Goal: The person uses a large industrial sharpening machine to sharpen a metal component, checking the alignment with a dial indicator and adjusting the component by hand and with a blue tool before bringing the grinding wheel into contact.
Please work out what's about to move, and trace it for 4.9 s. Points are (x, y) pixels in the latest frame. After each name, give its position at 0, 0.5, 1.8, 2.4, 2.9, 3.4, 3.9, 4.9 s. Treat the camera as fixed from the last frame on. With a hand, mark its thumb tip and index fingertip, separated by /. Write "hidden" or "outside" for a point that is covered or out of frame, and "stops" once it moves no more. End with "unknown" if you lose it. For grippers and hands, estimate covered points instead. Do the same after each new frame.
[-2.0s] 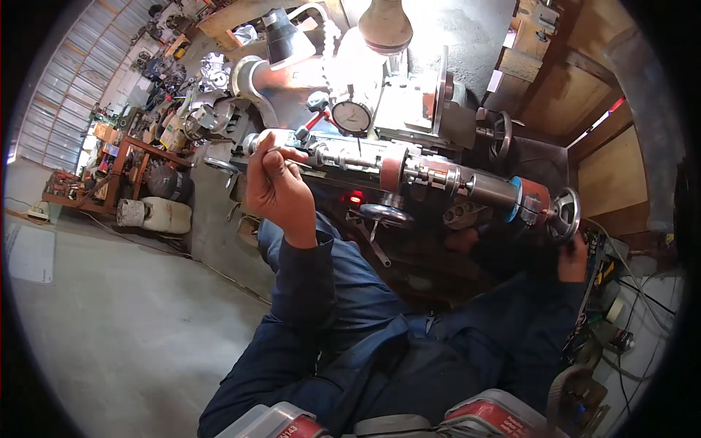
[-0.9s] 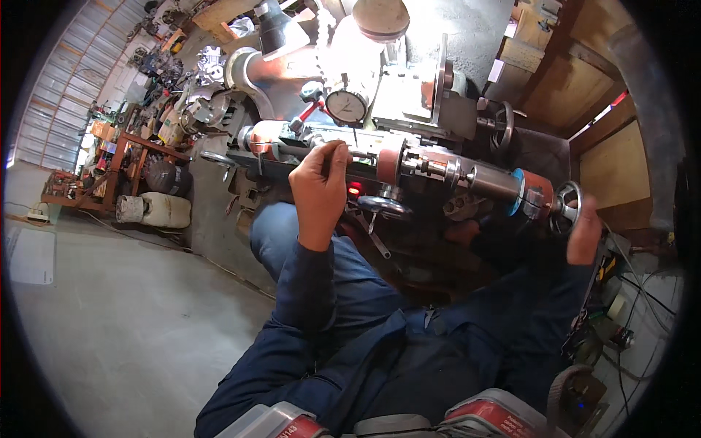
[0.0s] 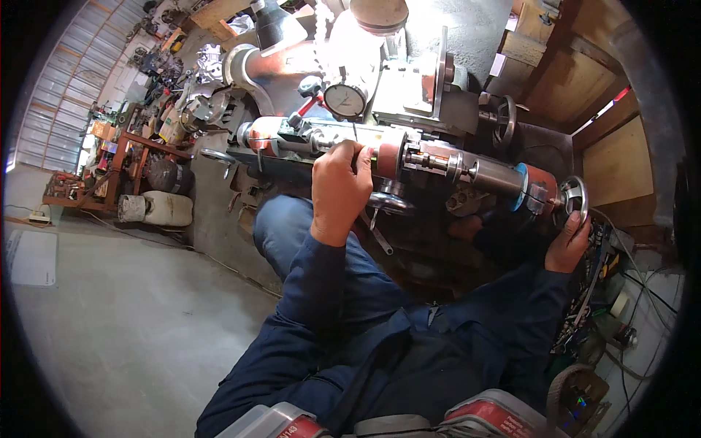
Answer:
thin dark hex key: (367, 157) (366, 156) (274, 138) (275, 137) (273, 138) (318, 126) (366, 154) (369, 155)
left hand: (368, 148)/(362, 151) (363, 150)/(360, 150) (301, 136)/(301, 132) (305, 135)/(305, 135) (312, 132)/(312, 130) (340, 134)/(340, 134) (362, 146)/(359, 145) (364, 150)/(360, 153)
right hand: (577, 212)/(575, 208) (583, 218)/(581, 206) (592, 194)/(590, 190) (565, 209)/(563, 203) (586, 222)/(584, 221) (590, 191)/(591, 181) (579, 219)/(589, 200) (588, 231)/(590, 220)

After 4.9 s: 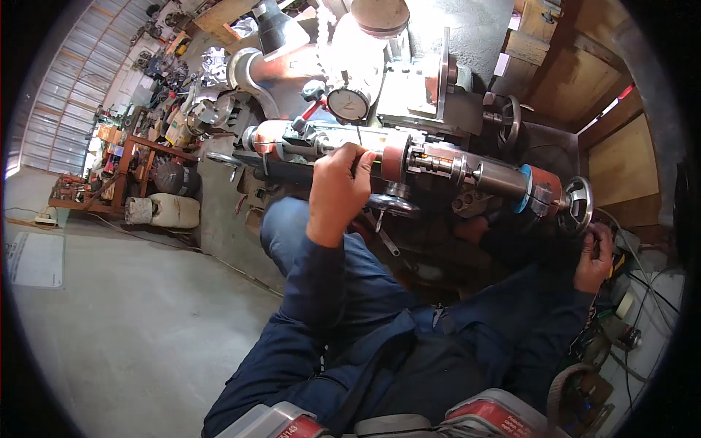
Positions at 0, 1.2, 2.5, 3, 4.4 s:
thin dark hex key: (372, 159) (278, 143) (278, 143) (277, 143) (432, 117)
left hand: (367, 155)/(363, 157) (306, 142)/(304, 138) (302, 142)/(301, 137) (303, 144)/(302, 139) (382, 158)/(386, 158)
right hand: (591, 232)/(593, 221) (572, 211)/(571, 206) (594, 184)/(588, 183) (571, 209)/(569, 205) (440, 85)/(430, 69)

